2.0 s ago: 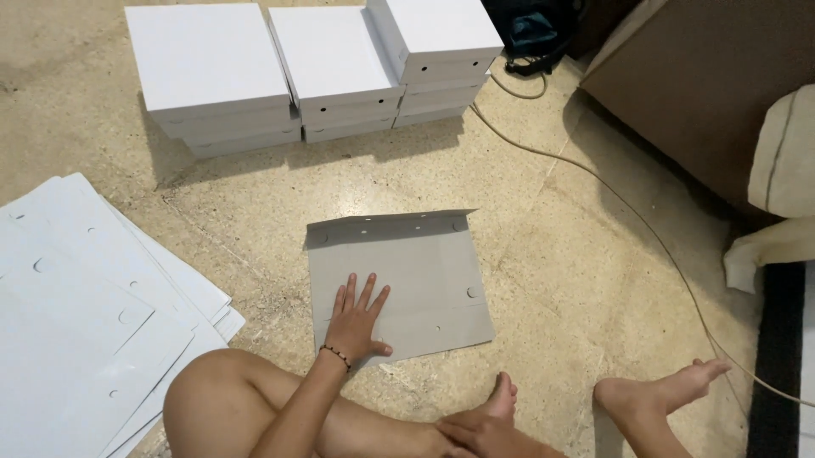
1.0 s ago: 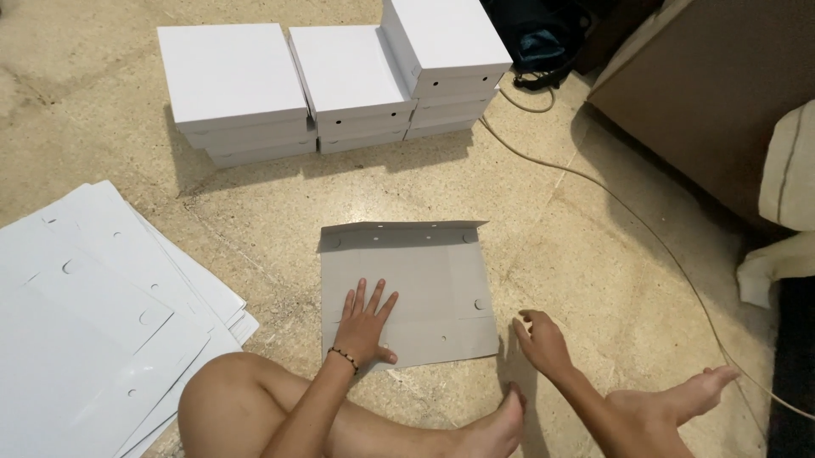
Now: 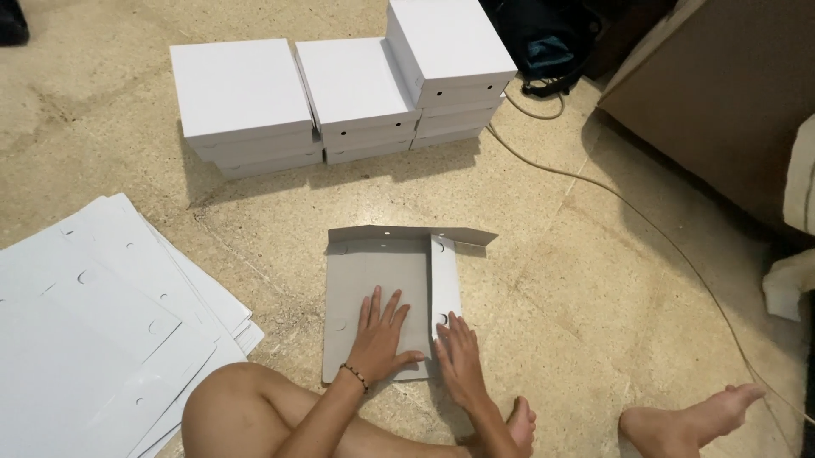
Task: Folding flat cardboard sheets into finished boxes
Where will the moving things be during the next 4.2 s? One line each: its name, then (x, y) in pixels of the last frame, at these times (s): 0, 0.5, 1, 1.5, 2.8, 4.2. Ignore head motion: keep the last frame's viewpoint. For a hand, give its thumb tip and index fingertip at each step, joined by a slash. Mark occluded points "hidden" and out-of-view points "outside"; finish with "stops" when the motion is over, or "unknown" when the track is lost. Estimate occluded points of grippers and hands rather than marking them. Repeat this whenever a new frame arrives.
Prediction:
left hand: (427, 357)/(406, 305) (435, 368)/(433, 320) (427, 377)/(430, 329) stops
right hand: (438, 342)/(438, 324) (435, 346)/(439, 317) (460, 238)/(498, 230) (433, 220)/(451, 212) (428, 348)/(446, 319) (425, 296)/(443, 269)

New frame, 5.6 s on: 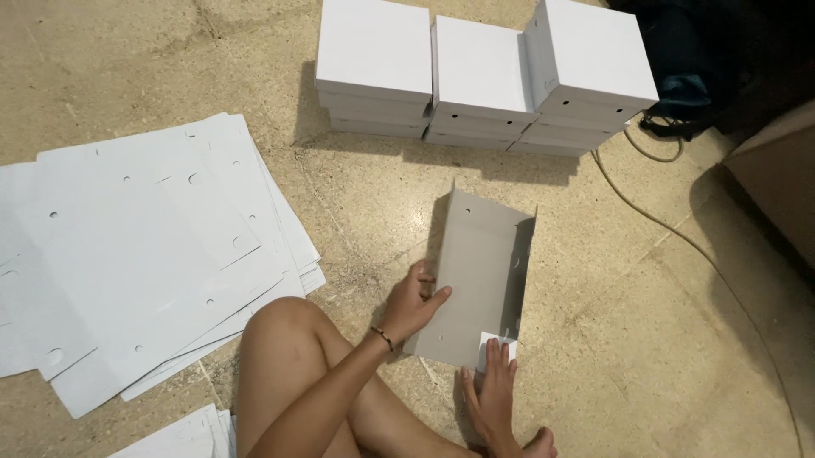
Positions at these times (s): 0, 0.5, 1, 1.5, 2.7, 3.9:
grey and white cardboard box blank: (480, 280) (487, 285) (474, 279) (461, 265) (460, 273) (468, 284)
left hand: (446, 291)/(426, 263) (470, 313)/(460, 286) (450, 316)/(453, 289) (431, 293)/(437, 276) (435, 294)/(415, 263) (463, 326)/(435, 278)
right hand: (464, 373)/(489, 344) (445, 378)/(460, 357) (425, 374)/(449, 341) (456, 319)/(484, 314) (453, 315)/(494, 306) (481, 349)/(500, 329)

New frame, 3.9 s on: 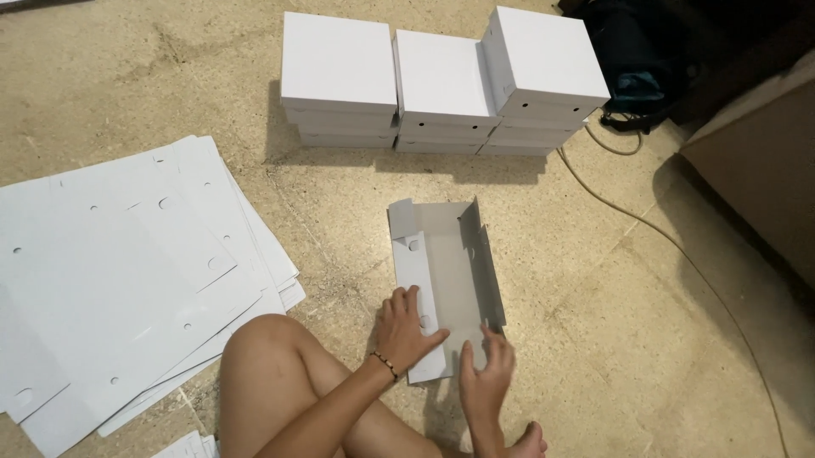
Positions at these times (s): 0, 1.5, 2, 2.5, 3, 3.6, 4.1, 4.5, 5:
grey and white cardboard box blank: (447, 288) (453, 267) (455, 272) (456, 274) (465, 300) (458, 308) (453, 305) stops
left hand: (446, 329)/(415, 285) (416, 336)/(418, 312) (407, 344)/(417, 313) (402, 333)/(418, 309) (420, 348)/(411, 337) (421, 353)/(399, 344) (408, 317)/(404, 292) (411, 324)/(402, 300) (415, 328)/(404, 302)
right hand: (465, 349)/(482, 329) (436, 355)/(464, 332) (441, 364)/(461, 338) (458, 374)/(463, 337) (469, 383)/(468, 385) (482, 379)/(472, 372) (470, 363)/(479, 341) stops

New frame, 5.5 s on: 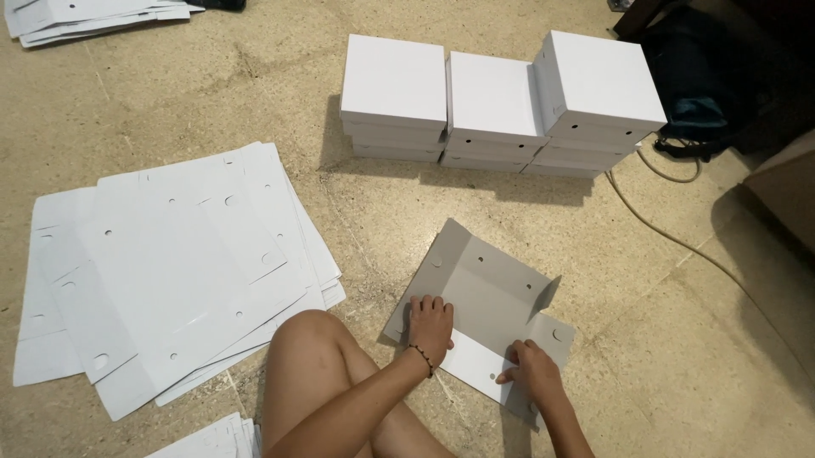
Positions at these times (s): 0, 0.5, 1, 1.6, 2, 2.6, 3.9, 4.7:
grey and white cardboard box blank: (484, 319) (484, 319) (485, 320) (484, 320) (484, 320) (489, 320) (492, 316) (501, 287)
left hand: (449, 341)/(440, 312) (450, 343)/(441, 311) (450, 343)/(442, 312) (450, 343)/(442, 313) (450, 343)/(442, 314) (455, 340)/(448, 312) (430, 302)/(426, 281) (533, 355)/(531, 334)
right hand: (503, 383)/(512, 365) (503, 383)/(514, 364) (503, 383)/(514, 365) (503, 384)/(514, 366) (503, 384)/(514, 367) (508, 361)/(524, 367) (543, 393)/(540, 403) (560, 361)/(560, 361)

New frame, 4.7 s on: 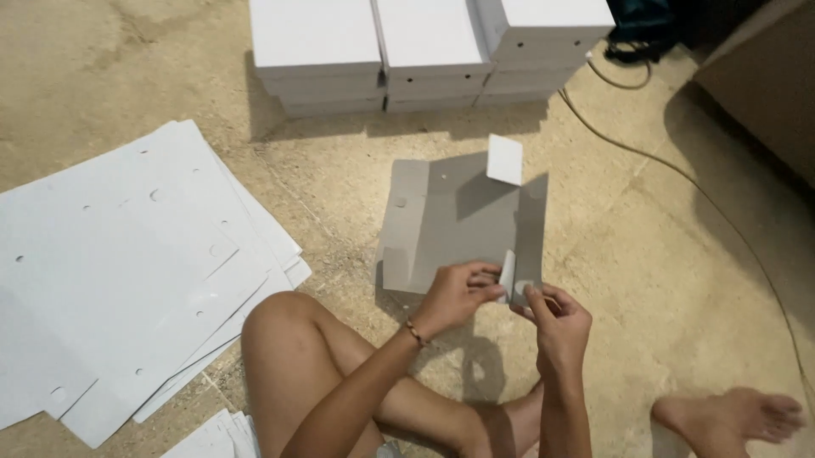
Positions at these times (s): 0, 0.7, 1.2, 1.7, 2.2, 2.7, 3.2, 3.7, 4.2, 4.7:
grey and white cardboard box blank: (462, 229) (456, 221) (453, 220) (447, 219) (464, 225) (461, 236) (452, 234) (458, 231) (465, 234) (491, 277)
left hand: (501, 291)/(498, 271) (507, 292)/(499, 268) (506, 294)/(497, 270) (505, 288)/(495, 271) (504, 295)/(504, 279) (503, 306)/(504, 287) (497, 303)/(502, 287) (497, 290)/(497, 271) (479, 271)/(479, 263) (518, 365)/(531, 345)
right hand: (529, 291)/(529, 291) (516, 283)/(518, 282) (508, 287)/(510, 286) (505, 290)/(506, 273) (507, 295)/(512, 289) (518, 300)/(513, 303) (510, 300)/(502, 303) (485, 310)/(491, 286) (464, 318)/(541, 299) (577, 299)/(579, 280)

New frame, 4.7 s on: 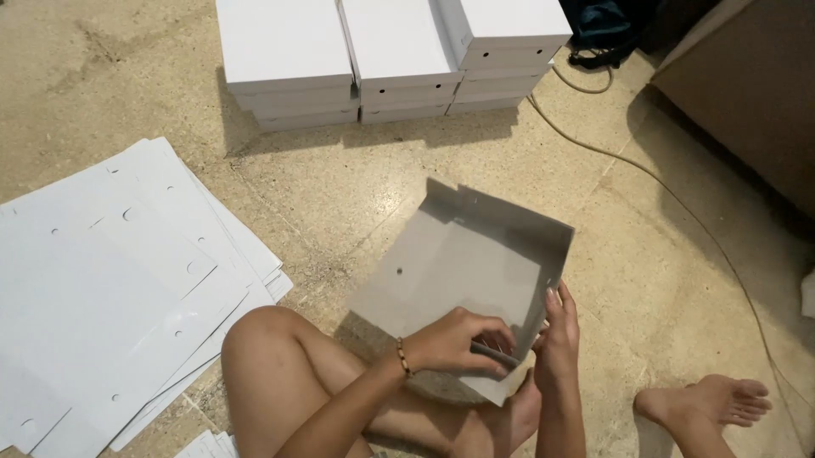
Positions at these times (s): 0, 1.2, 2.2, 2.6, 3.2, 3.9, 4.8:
grey and white cardboard box blank: (469, 282) (426, 301) (430, 288) (431, 289) (427, 284) (440, 289) (462, 271)
left hand: (498, 368)/(510, 347) (451, 268)/(451, 259) (489, 307)/(495, 284) (493, 311)/(501, 289) (493, 309)/(501, 284) (470, 281)/(476, 262) (412, 323)/(401, 298)
right hand: (552, 299)/(553, 281) (507, 315)/(519, 290) (503, 300)/(507, 294) (504, 299)/(509, 290) (500, 314)/(496, 290) (504, 282)/(530, 273) (474, 325)/(490, 336)

